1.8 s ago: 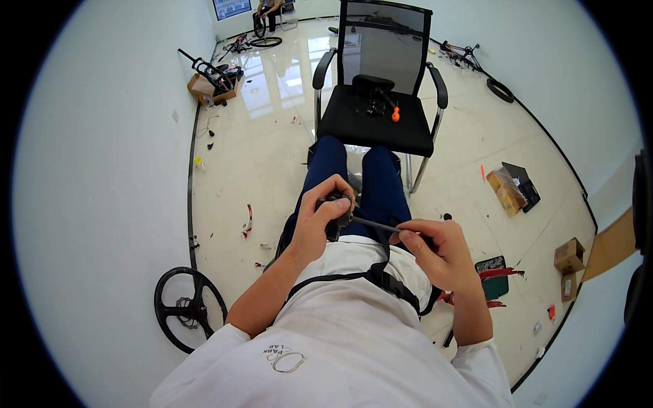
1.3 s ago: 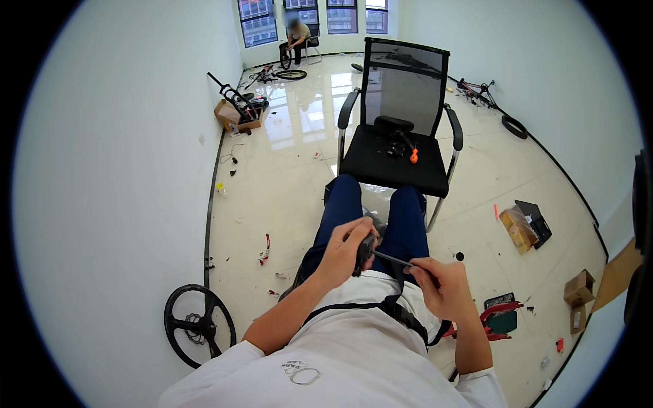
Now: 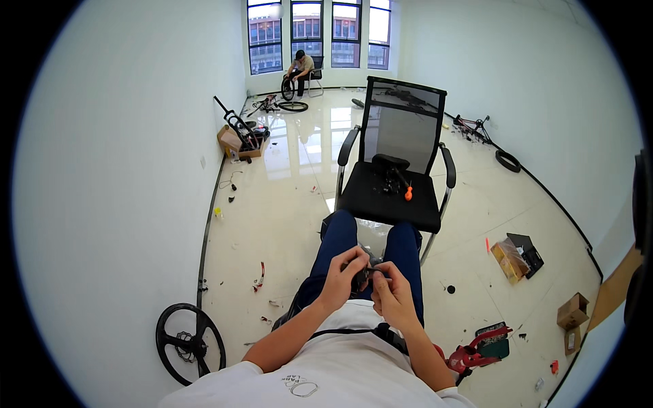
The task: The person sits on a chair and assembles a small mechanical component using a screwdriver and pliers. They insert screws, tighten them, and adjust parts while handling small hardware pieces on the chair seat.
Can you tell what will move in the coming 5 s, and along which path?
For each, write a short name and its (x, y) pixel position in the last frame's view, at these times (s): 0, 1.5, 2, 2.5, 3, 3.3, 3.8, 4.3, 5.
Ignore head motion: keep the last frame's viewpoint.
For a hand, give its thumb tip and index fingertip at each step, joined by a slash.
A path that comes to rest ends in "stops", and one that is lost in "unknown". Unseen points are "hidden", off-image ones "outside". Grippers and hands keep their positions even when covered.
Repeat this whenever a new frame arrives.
small black mechanical bicycle component: (361, 275) (358, 288) (355, 284) (354, 284) (355, 290) (353, 276) (351, 275) (347, 274) (340, 264)
left hand: (363, 254)/(365, 267) (359, 270)/(356, 273) (352, 263)/(355, 273) (351, 262)/(350, 273) (355, 274)/(351, 277) (354, 264)/(351, 268) (346, 252)/(344, 260) (337, 248)/(338, 257) (340, 238)/(346, 255)
right hand: (376, 274)/(371, 276) (365, 281)/(370, 292) (360, 271)/(368, 285) (363, 272)/(371, 289) (361, 280)/(365, 294) (362, 273)/(362, 284) (359, 265)/(356, 281) (351, 257)/(352, 273) (346, 273)/(353, 264)

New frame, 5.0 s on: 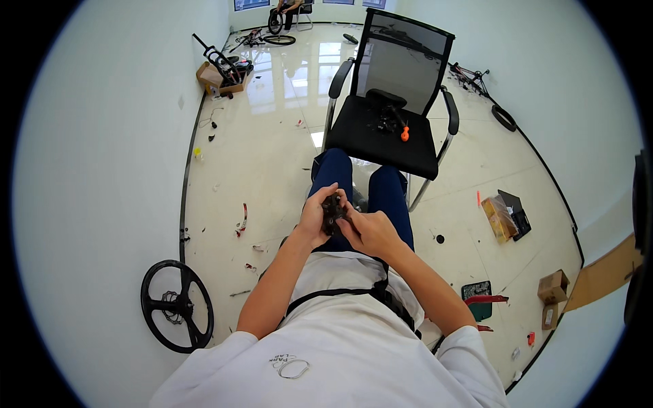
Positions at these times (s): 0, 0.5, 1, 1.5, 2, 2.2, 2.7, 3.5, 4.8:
small black mechanical bicycle component: (332, 213) (347, 220) (350, 221) (360, 226) (365, 233) (369, 235) (370, 245) (375, 258) (363, 238)
left hand: (333, 183)/(340, 202) (352, 185)/(359, 209) (353, 187)/(360, 204) (365, 206)/(371, 201) (369, 207)/(380, 219) (373, 209)/(382, 224) (382, 219)/(382, 238) (389, 233)/(388, 257) (370, 201)/(378, 225)
right hand: (339, 224)/(347, 213) (359, 231)/(364, 216) (359, 234)/(365, 232) (374, 229)/(377, 224) (393, 226)/(393, 234) (389, 230)/(391, 236) (387, 241)/(390, 243) (390, 252)/(404, 248) (385, 235)/(381, 233)

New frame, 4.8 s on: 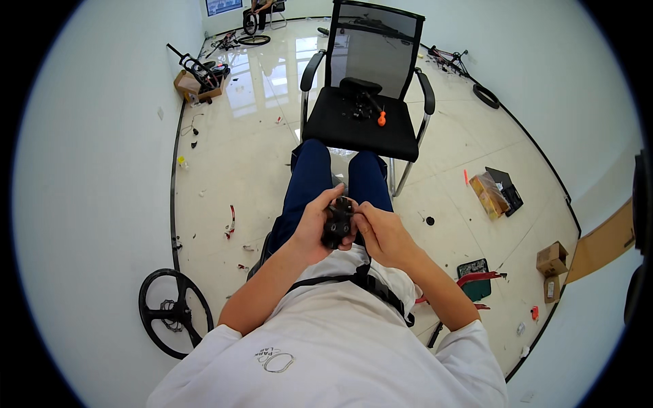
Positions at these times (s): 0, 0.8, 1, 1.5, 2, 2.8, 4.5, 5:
small black mechanical bicycle component: (338, 223) (347, 236) (346, 238) (331, 232) (339, 214) (328, 231) (336, 223) (342, 221)
left hand: (340, 186)/(351, 209) (360, 206)/(357, 232) (360, 210)/(355, 235) (340, 214)/(337, 226) (339, 201)/(341, 208) (334, 222)/(335, 222) (332, 208)/(345, 213) (342, 207)/(347, 204)
right hand: (359, 218)/(355, 217) (362, 237)/(366, 231) (361, 238)/(368, 231) (339, 225)/(343, 222) (347, 207)/(350, 212) (338, 216)/(345, 217) (349, 215)/(359, 225) (351, 219)/(359, 214)

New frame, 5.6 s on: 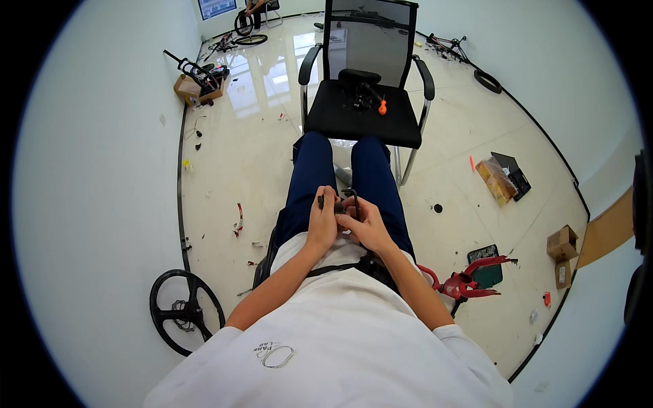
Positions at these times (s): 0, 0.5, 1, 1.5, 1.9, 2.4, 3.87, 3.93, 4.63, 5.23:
small black mechanical bicycle component: (338, 210) (350, 208) (353, 204) (364, 197) (366, 204) (357, 194) (324, 185) (325, 184) (329, 180) (331, 79)
black L-shaped hex key: (356, 205) (376, 201) (387, 196) (407, 195) (428, 194) (429, 189) (374, 113) (373, 108) (372, 94) (372, 94)
left hand: (327, 190)/(335, 199) (352, 203)/(348, 196) (356, 210)/(353, 200) (354, 203)/(355, 189) (365, 216)/(366, 188) (352, 199)/(350, 187) (329, 193)/(326, 188) (329, 194)/(326, 189) (333, 189)/(329, 187) (321, 88)/(323, 92)
right hand: (338, 221)/(340, 212) (357, 212)/(358, 204) (361, 208)/(367, 199) (369, 211)/(375, 185) (376, 197)/(379, 198) (374, 194)/(381, 186) (374, 140)/(380, 136) (373, 136)/(378, 131) (345, 186)/(341, 189) (330, 79)/(329, 70)

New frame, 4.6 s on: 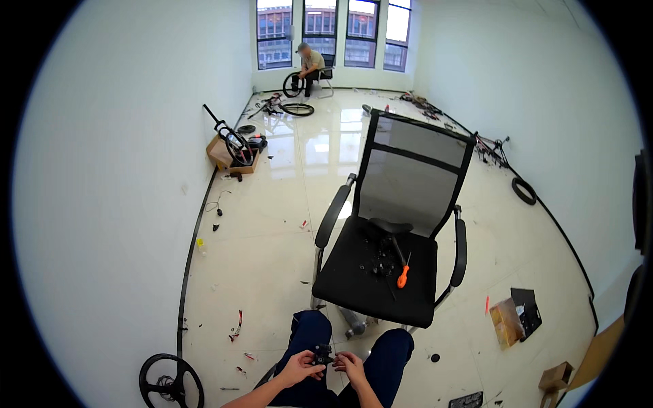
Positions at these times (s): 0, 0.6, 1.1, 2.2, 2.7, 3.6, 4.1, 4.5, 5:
small black mechanical bicycle component: (322, 356) (343, 284) (336, 273) (354, 286) (362, 276) (338, 355) (322, 357) (319, 336) (331, 294)
left hand: (323, 368)/(321, 361) (329, 295)/(332, 294) (322, 281)/(340, 295) (348, 286)/(358, 285) (306, 332)/(310, 332) (334, 356)/(331, 353) (322, 355)/(320, 355) (311, 341)/(315, 337) (334, 312)/(334, 294)
right hand: (340, 355)/(336, 353) (341, 290)/(345, 270) (334, 286)/(336, 257) (349, 306)/(368, 279) (352, 274)/(359, 276) (330, 360)/(341, 348) (319, 364)/(326, 348) (316, 347)/(323, 336) (328, 317)/(344, 290)

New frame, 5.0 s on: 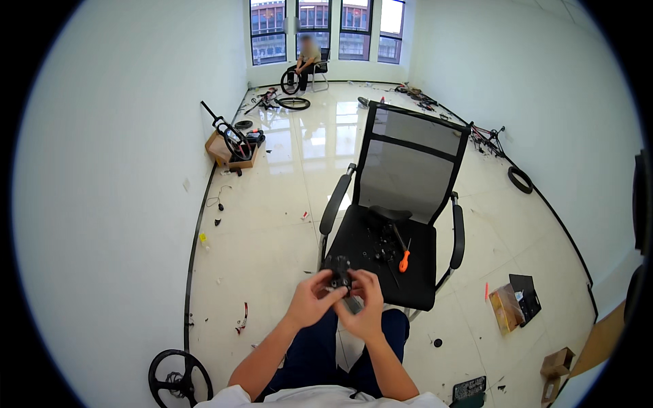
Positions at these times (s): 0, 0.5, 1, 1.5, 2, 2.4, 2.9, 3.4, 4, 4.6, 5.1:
small black mechanical bicycle component: (339, 274) (353, 278) (326, 370) (349, 318) (376, 287) (359, 298) (349, 294) (359, 296) (372, 288) (366, 283) (366, 280)
left hand: (342, 292)/(341, 275) (344, 288)/(348, 271) (324, 364)/(332, 363) (350, 311)/(352, 312) (376, 278)/(375, 282) (359, 290)/(359, 294) (347, 285)/(351, 293) (358, 288)/(359, 291) (375, 284)/(372, 283) (368, 276)/(367, 278) (369, 274)/(367, 276)
right hand: (336, 297)/(351, 270) (348, 293)/(355, 278) (363, 362)/(363, 357) (386, 278)/(393, 270) (389, 276)/(392, 272) (381, 276)/(380, 275) (377, 253)/(372, 251) (365, 286)/(364, 286) (384, 279)/(381, 282) (373, 277)/(372, 281) (373, 276)/(373, 280)

